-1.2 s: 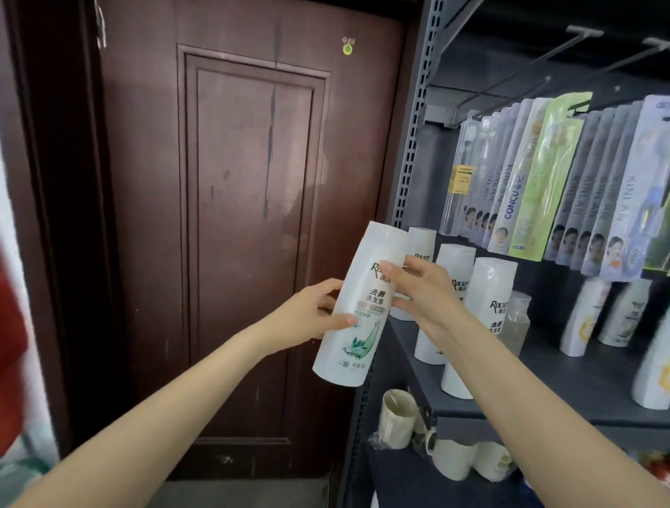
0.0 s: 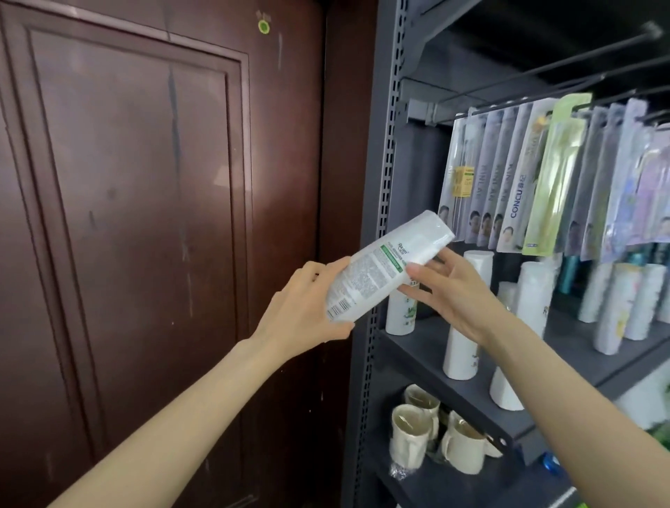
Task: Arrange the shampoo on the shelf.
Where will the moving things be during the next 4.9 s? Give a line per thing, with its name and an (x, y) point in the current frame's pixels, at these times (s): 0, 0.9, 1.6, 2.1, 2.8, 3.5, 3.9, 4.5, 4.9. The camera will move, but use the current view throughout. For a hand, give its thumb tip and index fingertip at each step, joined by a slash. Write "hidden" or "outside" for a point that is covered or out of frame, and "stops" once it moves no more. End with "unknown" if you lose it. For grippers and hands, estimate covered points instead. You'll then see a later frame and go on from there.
white shampoo bottle with green label: (386, 268) (433, 279) (438, 297) (440, 293) (435, 291) stops
white shampoo bottle with green label: (403, 296) (403, 296) (403, 296) (403, 296) (400, 286) (383, 297) (391, 315) (365, 304) (358, 307)
left hand: (352, 324)/(352, 254) (444, 270)/(436, 230) (441, 288)/(432, 261) (434, 285)/(430, 263) (405, 255)/(412, 229) (410, 264)/(408, 240) (408, 266)/(403, 237) (348, 342)/(348, 311) (322, 338)/(329, 299)
right hand: (407, 267)/(401, 244) (432, 231)/(443, 202) (494, 260)/(477, 251) (492, 266)/(476, 249) (468, 255)/(462, 250) (458, 264)/(453, 247) (390, 288)/(390, 263) (386, 278)/(386, 270) (379, 286)/(378, 293)

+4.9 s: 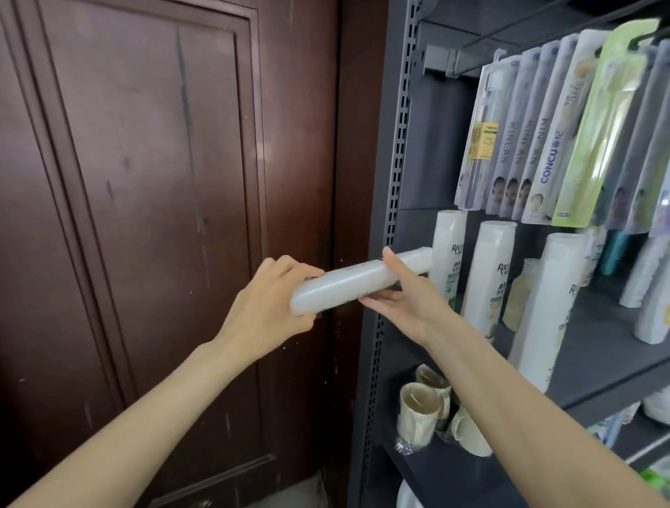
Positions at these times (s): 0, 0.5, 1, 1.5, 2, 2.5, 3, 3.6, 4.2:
white shampoo bottle with green label: (361, 281) (373, 270) (361, 273) (368, 272) (388, 254) (402, 261) (408, 259) (415, 257) (416, 257)
left hand: (315, 310)/(324, 270) (325, 322)/(339, 266) (326, 330)/(327, 270) (390, 272)/(384, 229) (397, 250)/(386, 220) (409, 258)/(401, 234) (415, 257)/(408, 235) (417, 243)/(417, 195) (415, 244)/(421, 203)
right hand: (380, 257)/(379, 265) (392, 258)/(387, 238) (387, 257)/(376, 242) (375, 243)/(386, 232) (435, 219)/(431, 194) (457, 232)/(453, 218) (456, 232)/(449, 210) (458, 233)/(454, 218) (462, 233)/(456, 220)

